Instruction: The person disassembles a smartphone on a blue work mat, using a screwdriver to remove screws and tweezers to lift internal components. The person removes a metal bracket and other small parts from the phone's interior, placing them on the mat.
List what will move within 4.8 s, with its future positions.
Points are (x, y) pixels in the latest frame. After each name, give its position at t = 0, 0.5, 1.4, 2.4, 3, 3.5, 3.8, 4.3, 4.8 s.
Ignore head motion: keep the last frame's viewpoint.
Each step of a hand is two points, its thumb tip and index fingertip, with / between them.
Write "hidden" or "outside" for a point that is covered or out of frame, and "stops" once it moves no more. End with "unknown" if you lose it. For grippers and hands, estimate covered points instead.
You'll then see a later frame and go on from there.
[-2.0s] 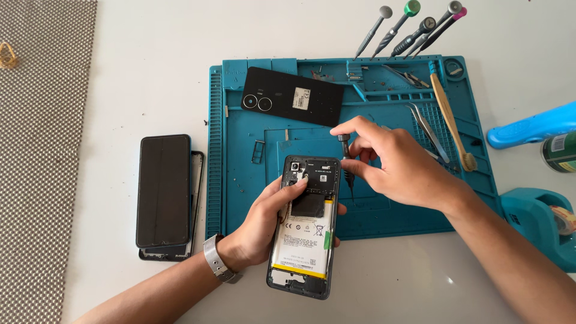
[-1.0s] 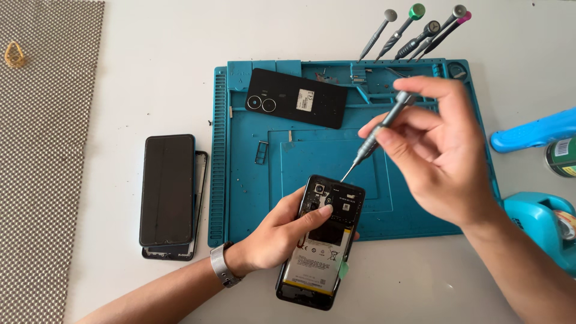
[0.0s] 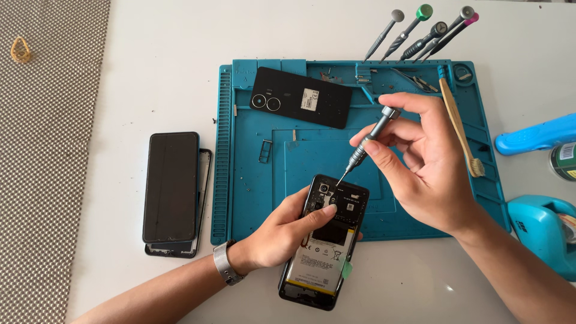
opened smartphone with exposed battery: (324, 243) (323, 243) (324, 238) (328, 240) (326, 238) (326, 238) (318, 228) (322, 235) (322, 235)
grey metal precision screwdriver: (366, 146) (363, 151) (342, 165) (350, 162) (348, 166) (377, 147) (392, 193) (380, 191) (379, 187)
left hand: (330, 208)/(343, 202) (331, 208)/(342, 201) (327, 199)/(339, 189) (344, 234)/(344, 199) (340, 226)/(340, 193) (339, 231)/(344, 195) (324, 201)/(332, 186) (332, 213)/(339, 195) (331, 212)/(339, 196)
right hand: (370, 149)/(382, 106) (366, 155)/(384, 115) (354, 188)/(349, 161) (359, 187)/(359, 154) (352, 185)/(356, 171) (380, 158)/(397, 128) (395, 205)/(384, 178) (383, 199)/(364, 176) (381, 191)/(366, 169)

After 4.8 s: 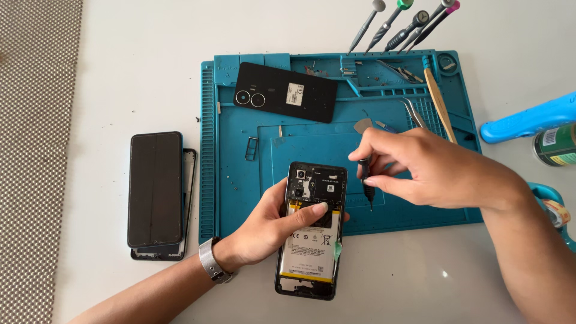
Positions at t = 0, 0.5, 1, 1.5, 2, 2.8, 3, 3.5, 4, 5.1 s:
opened smartphone with exposed battery: (311, 230) (313, 233) (315, 235) (315, 235) (314, 235) (312, 237) (312, 237) (319, 226) (315, 178) (322, 175)
grey metal precision screwdriver: (367, 180) (379, 133) (366, 137) (365, 138) (363, 141) (357, 153) (352, 157) (410, 125) (520, 85) (446, 69)
left hand: (320, 207)/(328, 191) (324, 214)/(333, 194) (327, 216)/(333, 195) (325, 216)/(332, 197) (324, 214)/(330, 195) (322, 209)/(327, 197) (324, 210)/(330, 198) (339, 212)/(313, 176) (330, 206)/(329, 136) (326, 209)/(336, 116)
right hand: (369, 184)/(354, 162) (391, 126)/(394, 88) (377, 127)/(381, 94) (373, 133)/(380, 97) (371, 139)/(380, 102) (371, 148)/(382, 108) (366, 156)/(376, 117) (432, 120)/(462, 73) (551, 72)/outside (463, 63)/(452, 52)

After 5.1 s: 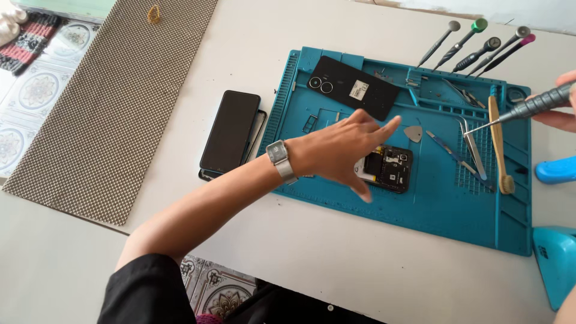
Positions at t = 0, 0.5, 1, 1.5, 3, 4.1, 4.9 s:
grey metal precision screwdriver: (531, 107) (506, 114) (515, 107) (522, 109) (502, 116) (479, 176) (461, 181)
left hand: (365, 201)/(396, 119) (413, 177)/(427, 159) (425, 156)/(430, 149) (422, 148)/(432, 138) (416, 152)/(421, 146) (369, 197)/(401, 155) (339, 178)/(358, 134)
right hand: (554, 104)/(542, 91) (536, 108)/(563, 70) (538, 101)/outside (540, 105)/outside (498, 122)/(570, 78) (481, 182)/(519, 157) (465, 188)/(503, 163)

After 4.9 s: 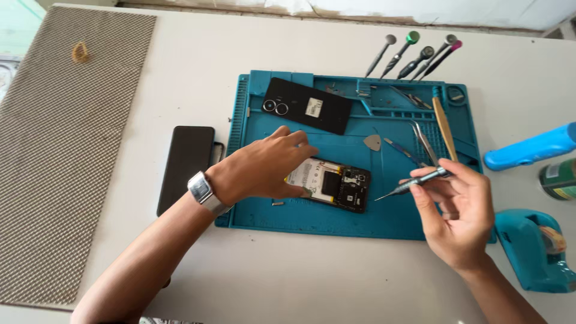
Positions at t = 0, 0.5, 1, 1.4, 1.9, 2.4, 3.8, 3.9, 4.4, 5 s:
grey metal precision screwdriver: (412, 184) (410, 181) (406, 176) (401, 176) (387, 173) (393, 180) (402, 175) (402, 177) (404, 178) (411, 176)
left hand: (302, 196)/(314, 150) (306, 203)/(307, 152) (304, 204)/(315, 151) (294, 204)/(304, 150) (286, 198)/(301, 147) (251, 134)/(248, 109) (247, 157)/(236, 165) (242, 155)/(233, 167) (245, 166)/(239, 166) (274, 163)/(272, 166)
right hand: (417, 190)/(443, 162) (413, 185)/(436, 158) (408, 179)/(431, 153) (402, 182)/(421, 157) (392, 185)/(393, 152) (400, 190)/(407, 159) (404, 183)/(418, 152) (406, 184)/(420, 153) (408, 183)/(425, 154) (416, 183)/(439, 153)

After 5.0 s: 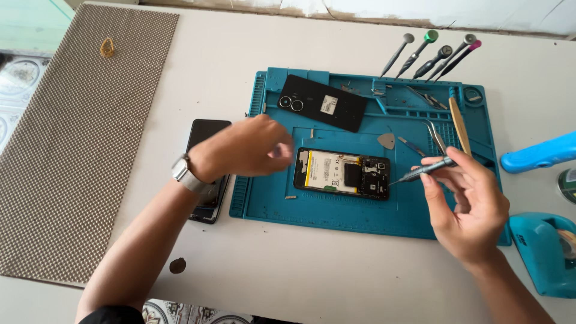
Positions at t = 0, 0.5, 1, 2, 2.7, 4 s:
grey metal precision screwdriver: (423, 171) (444, 205) (441, 205) (392, 139) (386, 154) (376, 156)
left hand: (286, 155)/(284, 158) (367, 193)/(373, 200) (365, 194)/(374, 201) (368, 257)/(350, 231) (364, 250)/(356, 188) (364, 251)/(357, 189)
right hand: (427, 178)/(452, 148) (449, 213)/(508, 204) (446, 212)/(501, 202) (395, 144)/(421, 114) (391, 158)/(409, 131) (389, 173)/(392, 145)

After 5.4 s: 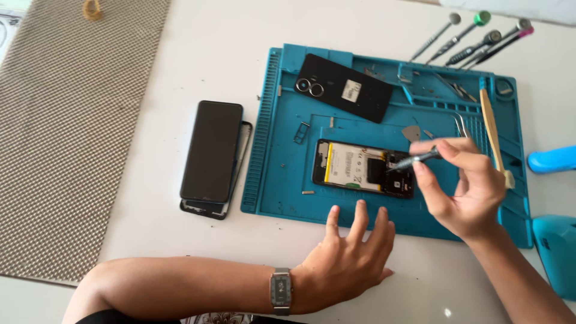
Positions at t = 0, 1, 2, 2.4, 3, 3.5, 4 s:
grey metal precision screwdriver: (414, 160) (320, 83) (402, 94) (452, 135) (360, 137) (344, 141) (345, 142)
left hand: (386, 275)/(386, 224) (393, 280)/(384, 228) (386, 274)/(380, 225) (393, 269)/(387, 203) (389, 266)/(384, 201) (390, 264)/(379, 204) (389, 264)/(380, 204)
right hand: (420, 167)/(440, 151) (324, 70)/(333, 49) (414, 85)/(432, 48) (458, 134)/(491, 98) (365, 143)/(386, 110) (349, 147)/(364, 118) (351, 148)/(364, 121)

